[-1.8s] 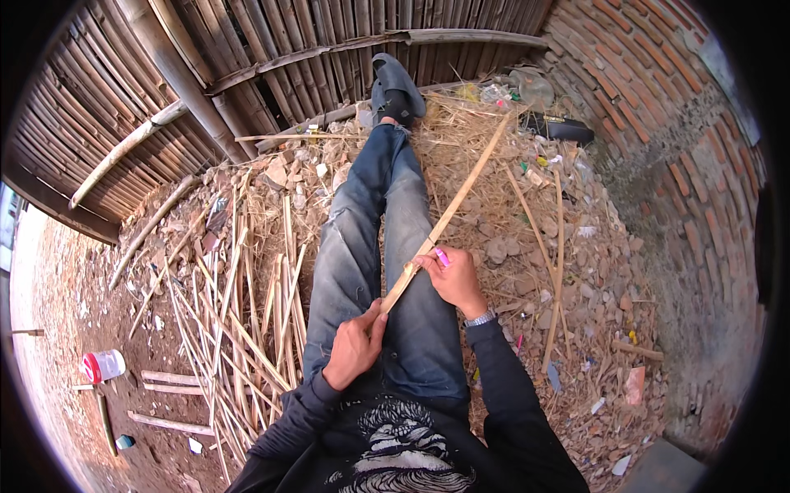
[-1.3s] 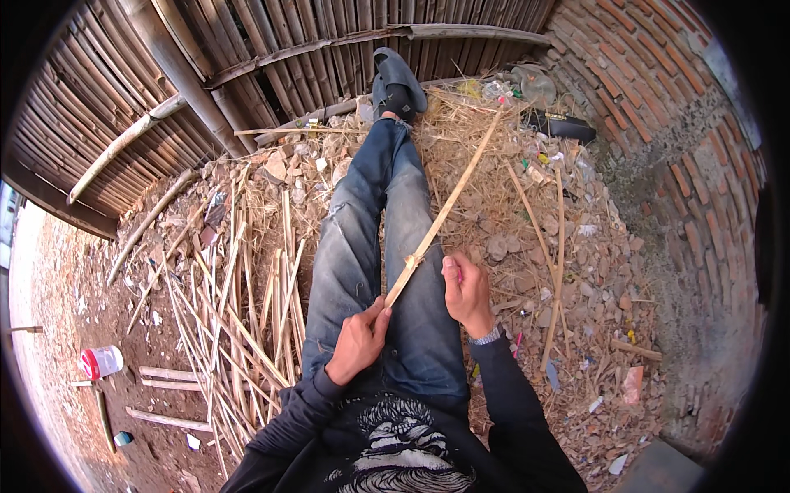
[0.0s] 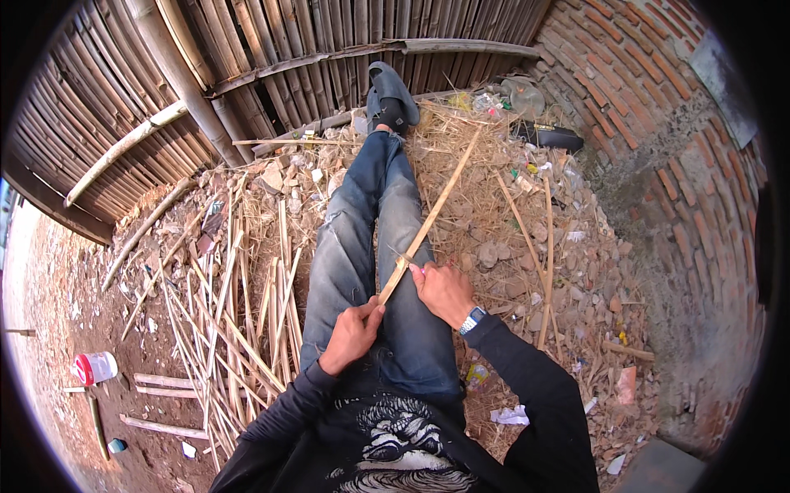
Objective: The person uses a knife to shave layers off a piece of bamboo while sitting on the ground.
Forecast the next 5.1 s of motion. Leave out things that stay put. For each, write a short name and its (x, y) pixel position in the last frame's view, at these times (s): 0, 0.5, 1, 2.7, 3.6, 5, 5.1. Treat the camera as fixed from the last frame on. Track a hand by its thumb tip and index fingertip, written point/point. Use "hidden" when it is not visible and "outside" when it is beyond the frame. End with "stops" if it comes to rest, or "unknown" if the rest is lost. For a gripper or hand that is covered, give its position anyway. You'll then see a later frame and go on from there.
long flat bamboo strip: (430, 219) (436, 230) (432, 233) (441, 232) (429, 245) stops
knife with pink handle: (413, 266) (448, 243) (459, 225) (445, 257) (445, 249) (501, 199) (481, 207)
left hand: (381, 309)/(376, 303) (375, 320)/(363, 306) (365, 323)/(354, 315) (371, 316)/(362, 305) (362, 314)/(356, 312) (360, 313)/(350, 319) (361, 312)/(350, 318)
right hand: (416, 265)/(431, 280) (432, 247)/(443, 246) (459, 230)/(458, 238) (447, 252)/(455, 276) (445, 250)/(446, 268) (497, 196)/(495, 220) (493, 198)/(489, 223)

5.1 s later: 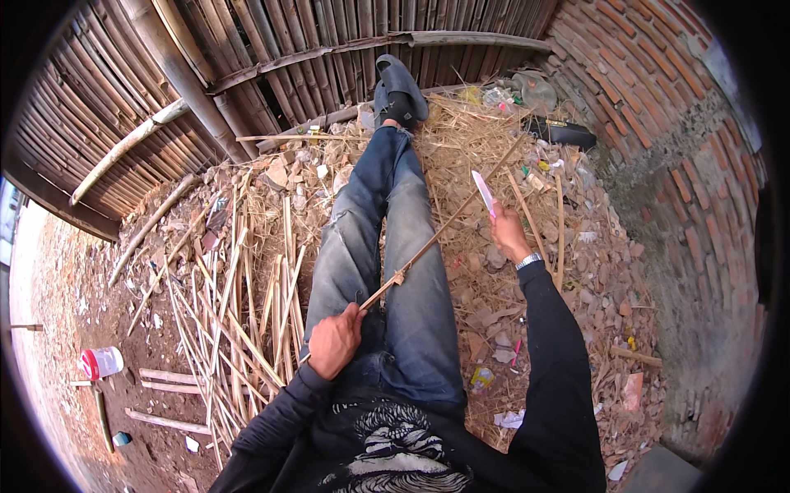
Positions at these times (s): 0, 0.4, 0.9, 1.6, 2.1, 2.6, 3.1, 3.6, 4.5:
long flat bamboo strip: (431, 240) (429, 235) (431, 238) (429, 249) (430, 250) (427, 246) (428, 243) (426, 246) (435, 222)
knife with pink handle: (490, 205) (458, 227) (448, 240) (446, 250) (428, 254) (418, 256) (488, 219) (420, 249) (481, 231)
left hand: (362, 313)/(351, 319) (364, 311)/(354, 316) (368, 309)/(358, 315) (372, 306)/(362, 309) (367, 309)/(369, 293) (370, 306)/(368, 301) (369, 308)/(366, 302) (370, 308)/(366, 303) (367, 302)/(368, 310)
right hand: (502, 196)/(497, 221) (471, 217)/(473, 241) (447, 241)/(449, 263) (445, 251)/(451, 271) (412, 270)/(430, 273) (418, 262)/(429, 266) (492, 224)/(495, 235) (408, 262)/(424, 267) (461, 246)/(471, 259)

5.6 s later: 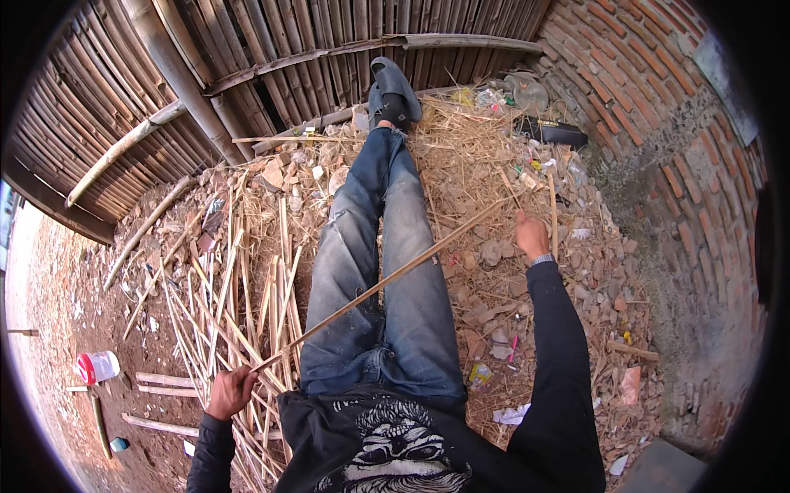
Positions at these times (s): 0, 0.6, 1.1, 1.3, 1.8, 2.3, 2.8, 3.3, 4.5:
long flat bamboo strip: (395, 275) (407, 265) (363, 291) (356, 283) (346, 305) (401, 265) (361, 299) (349, 309) (370, 290)
knife with pink handle: (520, 210) (412, 281) (477, 226) (483, 216) (553, 202) (411, 279) (480, 224) (524, 206) (483, 221)
left hand: (251, 377)/(245, 384) (303, 346)/(293, 353) (243, 382)/(236, 386) (237, 375)/(230, 380) (229, 396)/(225, 398) (300, 355)/(290, 364) (251, 388)/(242, 396) (232, 397)/(228, 400) (260, 365)/(254, 370)
right hand: (512, 211)/(518, 224) (414, 283)/(430, 290) (469, 230)/(481, 240) (475, 219)/(488, 227) (547, 198)/(551, 212) (414, 278)/(429, 285) (476, 224)/(488, 235) (520, 200)/(526, 217) (483, 220)/(481, 229)

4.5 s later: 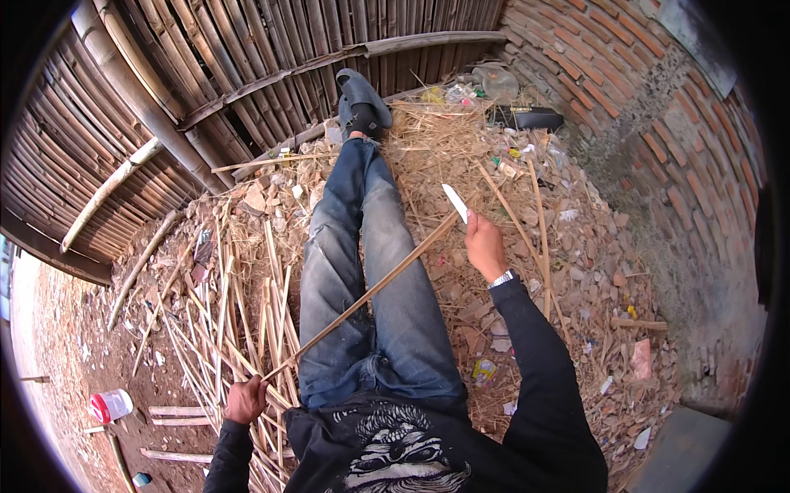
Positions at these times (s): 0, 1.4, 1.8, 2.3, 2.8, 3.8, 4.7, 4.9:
long flat bamboo strip: (364, 298) (390, 272) (401, 256) (375, 267) (338, 297) (381, 259) (363, 262) (351, 273)
knife with pink handle: (467, 217) (445, 231) (409, 260) (444, 229) (471, 206) (407, 235) (448, 200) (442, 200)
left hand: (264, 382)/(259, 387) (288, 360)/(285, 355) (341, 320)/(332, 325) (278, 353)/(274, 353) (221, 387)/(219, 389) (298, 340)/(290, 345) (273, 352)/(264, 364) (264, 360)/(255, 371)
right hand: (466, 216)/(467, 225) (451, 230)/(449, 236) (414, 260)/(419, 272) (449, 229)/(450, 240) (475, 204)/(471, 215) (413, 233)/(414, 241) (450, 199)/(450, 210) (447, 195)/(446, 206)

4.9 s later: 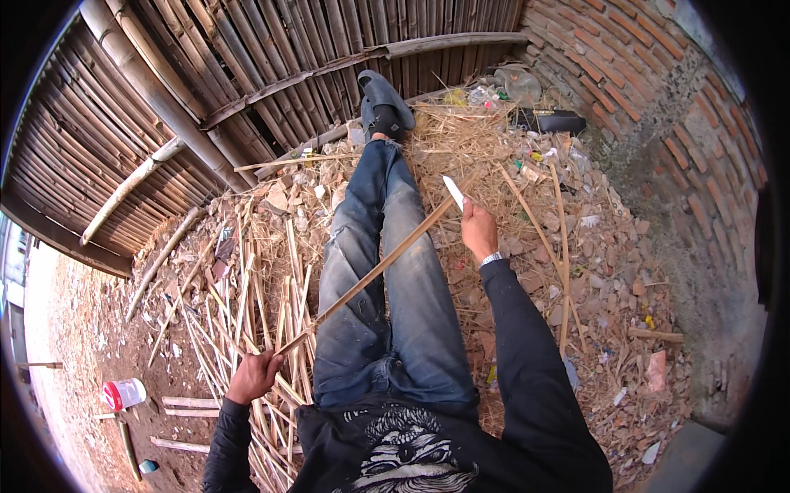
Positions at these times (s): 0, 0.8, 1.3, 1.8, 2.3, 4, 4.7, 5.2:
long flat bamboo strip: (370, 275) (412, 242) (395, 257) (390, 259) (389, 260) (417, 235) (424, 226) (425, 221)
knife with pink handle: (463, 203) (419, 255) (421, 231) (439, 230) (456, 219) (464, 216) (445, 222) (432, 248)
left hand: (280, 358)/(271, 367) (327, 326)/(318, 335) (297, 347)/(288, 353) (295, 349)/(287, 355) (295, 344)/(286, 350) (341, 317)/(331, 326) (356, 305)/(346, 315) (366, 298)/(357, 310)
right hand: (469, 198)/(467, 209) (427, 245)/(434, 263) (433, 222)/(437, 233) (445, 220)/(449, 232) (462, 212)/(463, 227) (457, 223)/(460, 245) (446, 218)/(451, 238) (433, 242)/(441, 261)

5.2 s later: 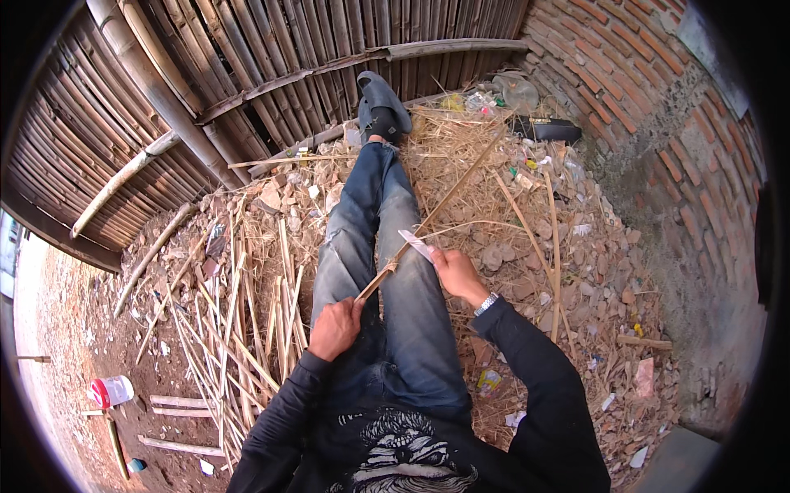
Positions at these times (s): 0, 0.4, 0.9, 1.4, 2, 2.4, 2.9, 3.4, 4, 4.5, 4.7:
long flat bamboo strip: (422, 226) (427, 222) (423, 244) (419, 246) (421, 227) (415, 239) (409, 246) (390, 267) (375, 293) (421, 247) (415, 253)
knife with pink handle: (428, 253) (427, 271) (436, 250) (407, 279) (477, 224) (431, 260) (424, 261) (468, 232) (501, 201) (437, 260) (425, 275)
left hand: (361, 301)/(351, 312) (364, 300)/(355, 310) (360, 310)/(354, 313) (368, 305)/(360, 311) (358, 303)/(352, 316) (351, 314)/(346, 327) (346, 325)/(338, 335) (306, 359)/(298, 366) (269, 388)/(263, 396) (350, 333)/(344, 354) (344, 342)/(338, 361)
right hand: (430, 247)/(436, 265) (423, 259)/(441, 281) (424, 265)/(439, 267) (412, 283)/(418, 282) (466, 228)/(476, 238) (431, 264)/(443, 265) (420, 268)/(440, 275) (455, 236)/(470, 245) (490, 201)/(500, 222) (429, 270)/(448, 276) (422, 277)/(442, 279)

